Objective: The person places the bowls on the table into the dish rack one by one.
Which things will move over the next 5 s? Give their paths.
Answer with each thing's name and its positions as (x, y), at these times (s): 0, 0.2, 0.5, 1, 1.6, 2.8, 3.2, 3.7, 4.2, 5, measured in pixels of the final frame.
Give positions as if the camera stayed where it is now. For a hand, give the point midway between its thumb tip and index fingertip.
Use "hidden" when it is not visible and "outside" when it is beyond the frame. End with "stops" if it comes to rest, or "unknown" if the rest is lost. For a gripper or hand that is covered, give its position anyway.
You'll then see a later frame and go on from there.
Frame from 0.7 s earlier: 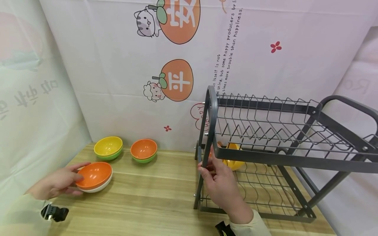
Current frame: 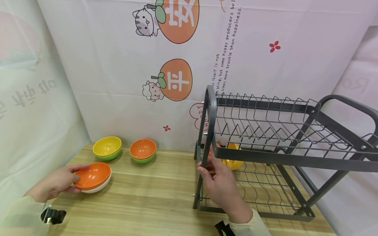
orange bowl: (93, 176) (93, 176) (93, 176) (93, 176) (92, 176) (104, 171) (122, 173) (154, 187) (171, 198) (178, 201)
left hand: (86, 173) (85, 173) (85, 174) (85, 173) (85, 171) (100, 169) (118, 171) (149, 181) (165, 191) (173, 192)
right hand: (203, 160) (202, 161) (201, 164) (201, 165) (203, 161) (201, 165) (201, 165) (201, 165) (202, 162) (201, 185)

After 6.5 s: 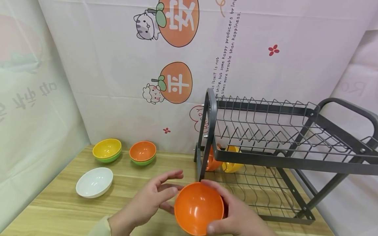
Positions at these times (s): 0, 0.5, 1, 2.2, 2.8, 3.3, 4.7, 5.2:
orange bowl: (199, 208) (225, 203) (243, 190) (257, 170) (250, 161) (248, 162) (249, 161) (253, 161)
left hand: (185, 180) (201, 172) (208, 173) stops
right hand: (207, 200) (233, 192) (249, 182) (258, 168) (253, 165) (253, 168) (247, 158) unknown

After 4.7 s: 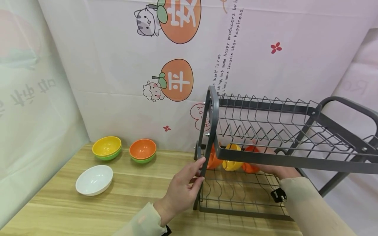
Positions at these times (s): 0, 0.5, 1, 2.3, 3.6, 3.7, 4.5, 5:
white bowl: (94, 180) (94, 180) (94, 180) (94, 180) (94, 180) (94, 180) (94, 180) (104, 175)
left hand: (208, 169) (208, 169) (208, 169) (194, 174) (125, 151) (112, 154) (84, 169) (92, 172)

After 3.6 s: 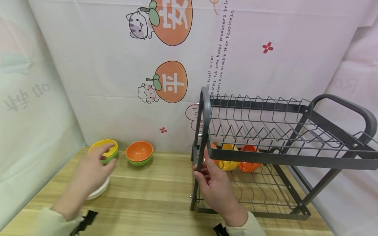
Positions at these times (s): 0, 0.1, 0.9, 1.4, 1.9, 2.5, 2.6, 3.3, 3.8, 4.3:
white bowl: (97, 189) (97, 189) (97, 189) (93, 178) (96, 180) (100, 183) (102, 184) (110, 184) (126, 181) (146, 186)
left hand: (120, 154) (107, 157) (79, 173) (87, 176) (92, 180) (99, 182) (100, 182) (109, 181) (126, 177) (143, 182)

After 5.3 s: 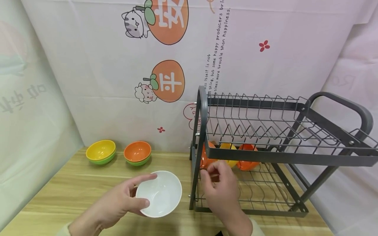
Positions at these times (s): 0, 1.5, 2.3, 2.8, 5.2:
white bowl: (159, 194) (182, 210) (210, 211) (237, 196) (260, 167)
left hand: (157, 189) (180, 203) (193, 174) (201, 168) (202, 168)
right hand: (206, 171) (190, 199) (217, 203) (242, 189) (263, 167)

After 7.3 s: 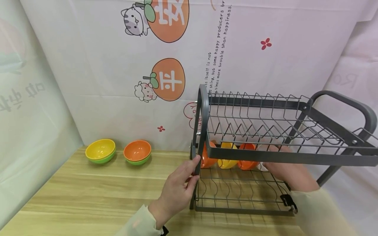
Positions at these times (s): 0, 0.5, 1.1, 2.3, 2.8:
left hand: (203, 167) (203, 167) (202, 168) (195, 172) (157, 155)

